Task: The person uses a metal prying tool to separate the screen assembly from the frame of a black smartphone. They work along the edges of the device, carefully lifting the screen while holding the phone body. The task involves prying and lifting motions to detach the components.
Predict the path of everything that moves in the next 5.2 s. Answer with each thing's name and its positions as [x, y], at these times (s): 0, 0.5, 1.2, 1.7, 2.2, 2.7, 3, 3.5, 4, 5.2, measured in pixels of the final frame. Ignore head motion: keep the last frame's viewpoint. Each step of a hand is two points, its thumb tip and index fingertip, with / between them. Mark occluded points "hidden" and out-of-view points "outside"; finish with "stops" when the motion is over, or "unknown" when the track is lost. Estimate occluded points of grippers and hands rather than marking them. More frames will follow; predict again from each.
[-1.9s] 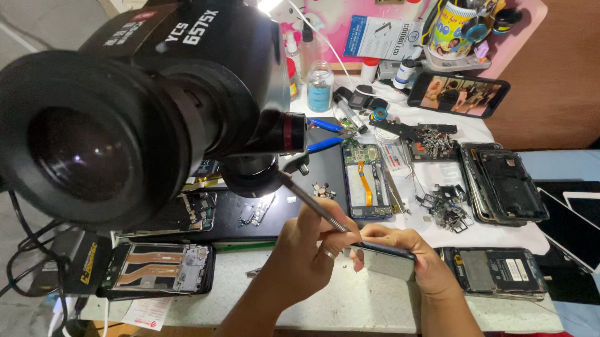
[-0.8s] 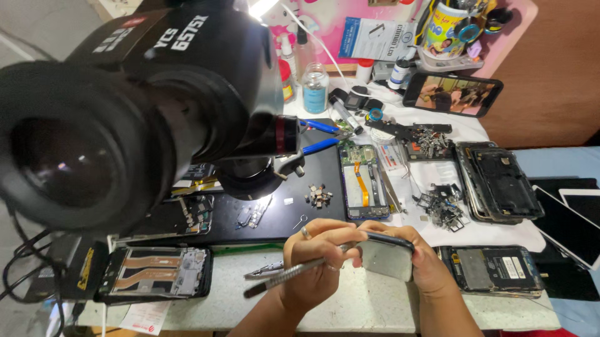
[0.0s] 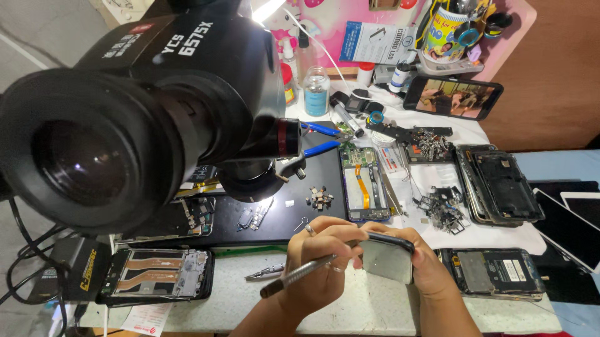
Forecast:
black smartphone: [386, 256] [384, 253] [385, 255] [386, 254] [383, 254] [382, 255] [374, 250] [389, 265] [373, 261] [368, 266]
metal craft knife with ribbed handle: [305, 271] [286, 251] [300, 196] [317, 213] [303, 193] [288, 237] [297, 255] [318, 303] [307, 329] [314, 225]
left hand: [360, 244]/[343, 247] [340, 239]/[324, 236] [346, 225]/[328, 204] [341, 226]/[326, 211] [336, 225]/[326, 199] [340, 238]/[324, 228] [347, 247]/[332, 241] [369, 277]/[354, 275] [349, 273]/[341, 282] [343, 256]/[337, 237]
right hand: [423, 258]/[363, 254] [424, 253]/[357, 237] [426, 252]/[362, 250] [425, 249]/[361, 231] [425, 255]/[362, 251] [422, 251]/[371, 245] [391, 224]/[382, 220] [354, 265]/[418, 263] [345, 261]/[386, 252] [336, 266]/[384, 258]

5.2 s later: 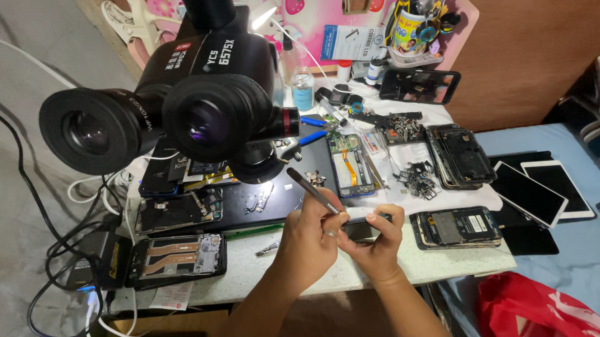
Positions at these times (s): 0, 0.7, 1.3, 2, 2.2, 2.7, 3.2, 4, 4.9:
black smartphone: [362, 227] [367, 224] [368, 227] [376, 219] stops
metal craft knife with ribbed handle: [316, 194] [315, 233] [319, 190] [310, 247] [306, 244] [302, 203] [313, 183] [310, 245] [318, 213]
left hand: [341, 216]/[335, 201] [345, 223]/[340, 217] [346, 213]/[338, 199] [355, 217]/[339, 219] [352, 216]/[335, 218] [344, 206]/[329, 200] [347, 202]/[335, 192] [353, 217]/[337, 216] [351, 211]/[339, 206]
right hand: [336, 231]/[373, 217] [343, 228]/[380, 216] [341, 230]/[383, 218] [347, 222]/[394, 209] stops

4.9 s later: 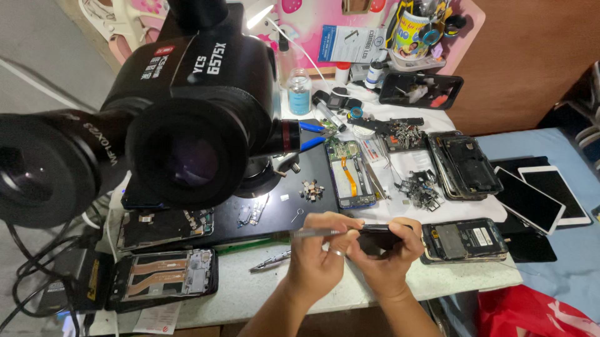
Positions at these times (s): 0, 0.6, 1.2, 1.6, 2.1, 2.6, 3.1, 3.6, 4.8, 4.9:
metal craft knife with ribbed handle: [317, 232] [317, 227] [314, 210] [313, 220] [311, 212] [309, 295] [320, 220] [314, 287] [366, 217] [367, 215]
left hand: [353, 230]/[340, 225] [351, 231]/[339, 222] [354, 234]/[340, 224] [355, 239]/[342, 231] [356, 240]/[341, 231] [355, 265]/[341, 264] [359, 244]/[347, 234] [363, 259]/[349, 258] [373, 246]/[371, 231] [373, 242]/[372, 229]
right hand: [349, 237]/[398, 229] [349, 241]/[395, 227] [350, 244]/[388, 232] [351, 251]/[379, 239] [352, 257]/[379, 246] [353, 259]/[380, 245] [354, 257]/[376, 245] [356, 257]/[378, 241] stops

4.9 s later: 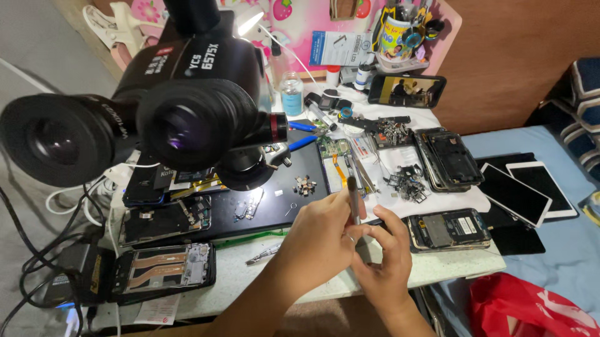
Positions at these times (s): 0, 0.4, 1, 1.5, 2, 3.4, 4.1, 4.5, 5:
black smartphone: [372, 225] [366, 243] [362, 240] [379, 236] [357, 238] stops
metal craft knife with ribbed handle: [354, 200] [350, 181] [348, 179] [377, 205] [408, 179] [425, 207] [431, 207] stops
thin metal prying tool: hidden hidden hidden hidden hidden hidden [254, 238] [245, 228] [230, 234]
left hand: [360, 226]/[359, 213] [365, 222]/[355, 206] [363, 222]/[354, 205] [361, 234]/[363, 214] [295, 232]/[292, 222] [285, 258]/[285, 258] [270, 242]/[274, 234] [256, 234]/[251, 230] [240, 234]/[238, 230]
right hand: [347, 244]/[370, 226] [345, 242]/[372, 224] [343, 243]/[369, 226] [374, 236]/[386, 213] [374, 211]/[375, 202] [378, 226]/[381, 218] [383, 225]/[384, 216] [384, 224]/[386, 216] [387, 224]/[389, 219]

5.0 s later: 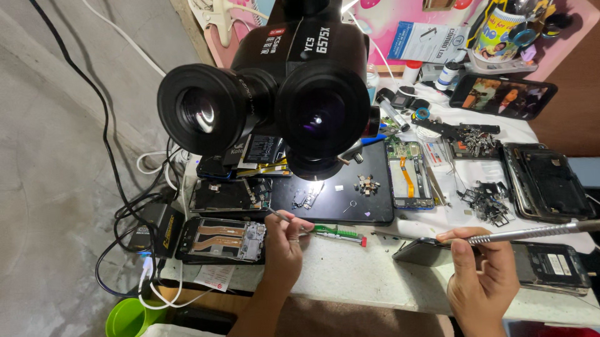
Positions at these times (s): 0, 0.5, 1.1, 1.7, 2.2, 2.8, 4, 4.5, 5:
black smartphone: [422, 252] [422, 251] [429, 251] stops
metal craft knife with ribbed handle: [527, 232] [526, 232] [510, 231] [512, 226] [509, 226] [506, 221] stops
thin metal prying tool: [286, 219] [279, 224] [369, 246] [408, 265] [388, 257] [379, 255] [386, 228] [372, 242] [401, 271]
left hand: [295, 221]/[293, 217] [290, 224]/[282, 220] [408, 249]/[386, 234] [425, 263]/[415, 253] [420, 256]/[401, 246] [409, 254]/[390, 247] [412, 236]/[394, 222] [405, 247]/[385, 236] [429, 263]/[413, 254]
right hand: [459, 240]/[462, 236] [457, 240]/[462, 233] [454, 239]/[450, 234] [453, 239]/[450, 235] [452, 240]/[449, 235] [449, 239]/[448, 235] [450, 242]/[448, 239] [447, 239]/[446, 236] [450, 237]/[447, 234]

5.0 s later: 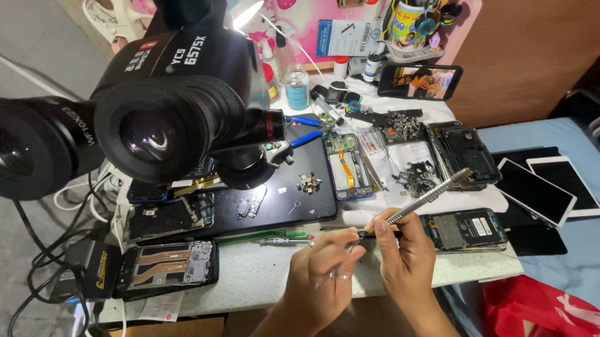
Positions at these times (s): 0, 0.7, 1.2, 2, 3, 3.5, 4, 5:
black smartphone: [368, 237] [371, 237] [370, 240] [373, 239] [377, 230] [382, 231] [385, 233] [387, 262]
metal craft knife with ribbed handle: [425, 199] [446, 217] [455, 230] [453, 226] [442, 212] [447, 213] [459, 224] [472, 271]
thin metal prying tool: [336, 265] [330, 229] [330, 225] [333, 257] [320, 243] [338, 239] [344, 224] [338, 278]
left hand: [362, 252]/[343, 246] [355, 233]/[340, 227] [354, 233]/[339, 227] [361, 254]/[340, 250] [353, 238]/[335, 234] [367, 236]/[347, 231] [368, 226]/[348, 218] [369, 269]/[352, 266]
right hand: [381, 222]/[379, 220] [396, 228]/[393, 225] [399, 234]/[395, 232] [399, 230]/[394, 232] [399, 221]/[395, 218] [402, 222]/[394, 220] [409, 227]/[404, 225] [414, 264]/[412, 260]

